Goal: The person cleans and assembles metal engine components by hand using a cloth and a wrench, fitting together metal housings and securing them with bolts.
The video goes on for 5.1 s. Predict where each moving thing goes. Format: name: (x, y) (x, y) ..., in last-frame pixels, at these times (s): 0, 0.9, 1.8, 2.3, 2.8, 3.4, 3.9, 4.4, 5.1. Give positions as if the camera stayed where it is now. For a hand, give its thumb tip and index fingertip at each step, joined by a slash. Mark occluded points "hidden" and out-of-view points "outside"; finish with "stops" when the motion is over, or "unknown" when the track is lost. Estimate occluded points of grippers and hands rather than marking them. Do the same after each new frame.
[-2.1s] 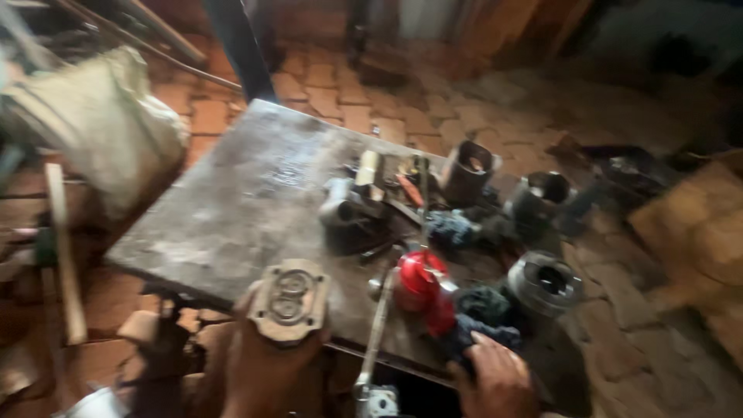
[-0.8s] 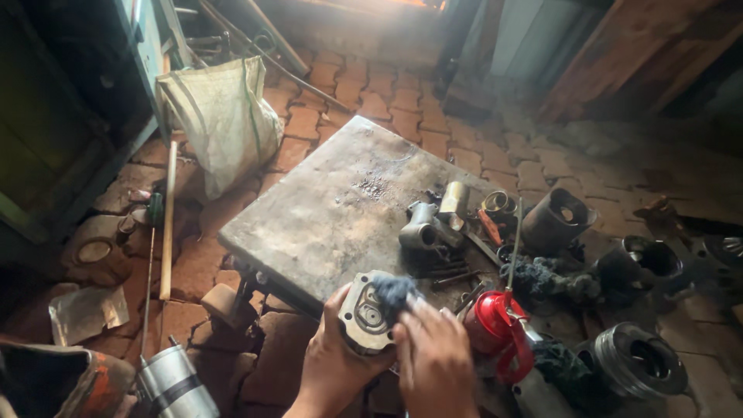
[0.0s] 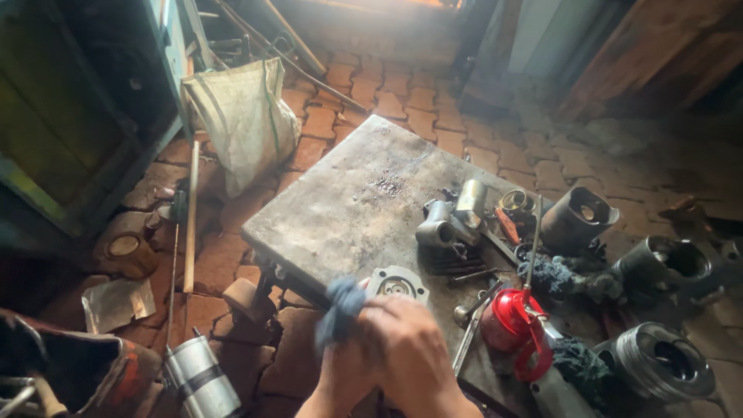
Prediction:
silver metal pump housing: (397, 290) (389, 314) (384, 313) (387, 310) (387, 312) (384, 308) (390, 311) (378, 315) (380, 324)
dark metal cover with four holes: (560, 397) (560, 397) (560, 397) (558, 401) (565, 396) (634, 415) (495, 367) (410, 312) (414, 313)
left hand: (401, 341)/(364, 291) (415, 355)/(361, 290) (412, 352)/(358, 287) (415, 350)/(359, 288) (417, 350)/(362, 287) (411, 349)/(358, 286) (419, 349)/(362, 287) stops
right hand: (367, 351)/(363, 326) outside outside/(594, 404) outside/(581, 388) (539, 406)/(581, 392) (669, 413)/(629, 387) (530, 362)/(520, 349) (432, 302)/(423, 306) (459, 331)/(447, 330)

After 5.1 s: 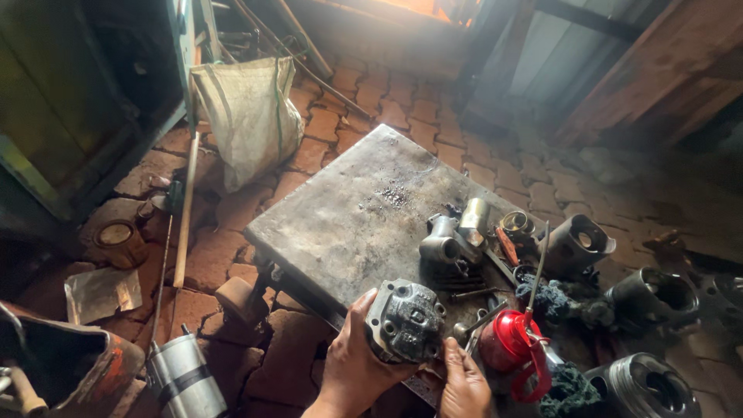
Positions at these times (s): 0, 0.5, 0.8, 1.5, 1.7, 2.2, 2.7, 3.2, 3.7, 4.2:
silver metal pump housing: (383, 331) (385, 337) (382, 334) (377, 328) (379, 331) (378, 333) (377, 335) (380, 332) (378, 323) (377, 315)
dark metal cover with four holes: (411, 322) (407, 321) (407, 319) (398, 315) (395, 316) (394, 318) (396, 316) (402, 315) stops
left hand: (422, 362)/(370, 291) (421, 364)/(370, 289) (420, 362)/(369, 289) (407, 352)/(370, 292) (407, 349)/(372, 291) (407, 351)/(372, 292) (413, 354)/(368, 290) (403, 326)/(376, 287) (387, 318)/(375, 291) (383, 315)/(374, 292)
right hand: (453, 344)/(441, 342) (447, 337)/(440, 334) (458, 359)/(451, 357) (379, 362)/(408, 278) (374, 358)/(406, 281) (376, 361)/(402, 283) (389, 358)/(409, 281) (402, 344)/(424, 293) (418, 322)/(433, 308) (426, 332)/(439, 317)

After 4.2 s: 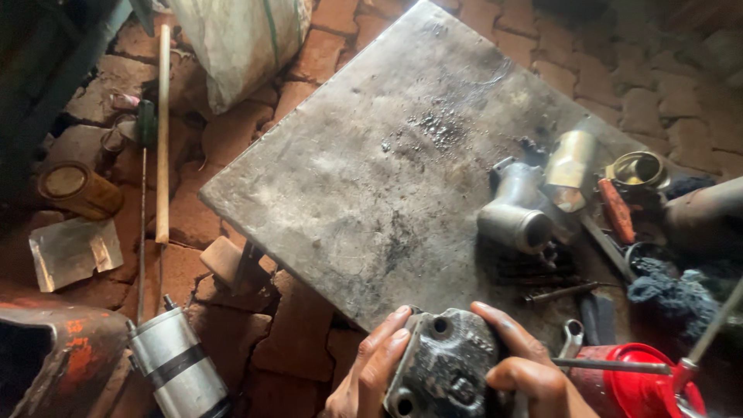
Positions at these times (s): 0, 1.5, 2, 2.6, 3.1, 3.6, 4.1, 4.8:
silver metal pump housing: (401, 362) outside outside outside outside outside outside outside
dark metal cover with four holes: (446, 369) (450, 392) (445, 391) (443, 393) stops
long dark bolt: (562, 291) (526, 332) outside outside outside outside outside outside
left hand: (411, 367)/(398, 331) outside/(405, 346) outside/(400, 346) outside/(403, 348) outside/(401, 352) stops
right hand: (479, 393)/(504, 375) (574, 371)/(573, 339) outside outside outside outside outside outside

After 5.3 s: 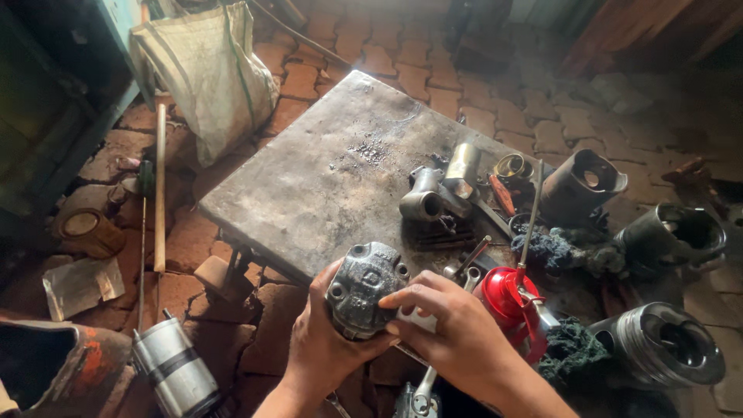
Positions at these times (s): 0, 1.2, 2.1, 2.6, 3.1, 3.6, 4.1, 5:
long dark bolt: (442, 245) hidden (484, 199) (392, 222) (372, 224) (371, 227) (361, 237) (357, 243)
right hand: (379, 334)/(384, 310) (436, 266)/(431, 256) (483, 236)/(490, 225) (371, 233)/(373, 231) (355, 249)/(361, 236) (358, 248)/(362, 236) (362, 234)/(360, 191) (358, 248)/(350, 233)

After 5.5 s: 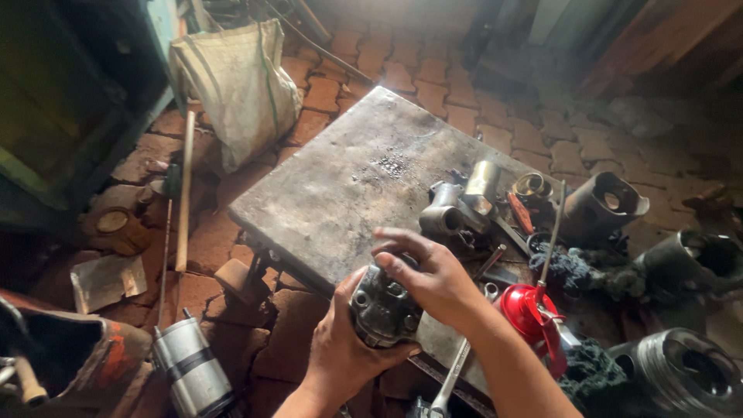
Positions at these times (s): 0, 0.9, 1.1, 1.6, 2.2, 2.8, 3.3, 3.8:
right hand: (380, 262)/(376, 250) (377, 260)/(381, 254) (375, 259)/(374, 250) (373, 260)/(376, 252) (373, 264)/(371, 254) (375, 259)/(385, 256) (382, 252)/(389, 247) (450, 273)/(447, 267)

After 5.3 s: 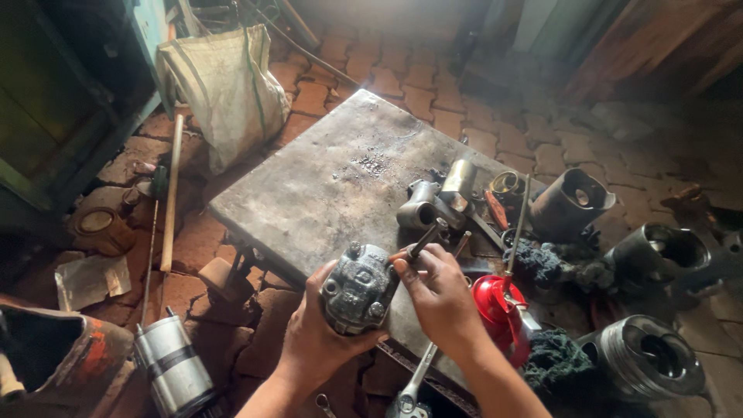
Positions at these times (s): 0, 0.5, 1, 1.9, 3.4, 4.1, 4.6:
long dark bolt: (423, 242) (412, 242) (397, 260) (395, 269) (395, 269) (392, 268) hidden
long dark bolt: hidden hidden hidden hidden (440, 232) (420, 205) (378, 259)
right hand: (397, 262)/(393, 260) (400, 261)/(424, 222) (404, 268)/(405, 230) (390, 269)/(400, 267) (427, 267)/(426, 259) (451, 226)/(457, 229) (349, 288)/(356, 271)

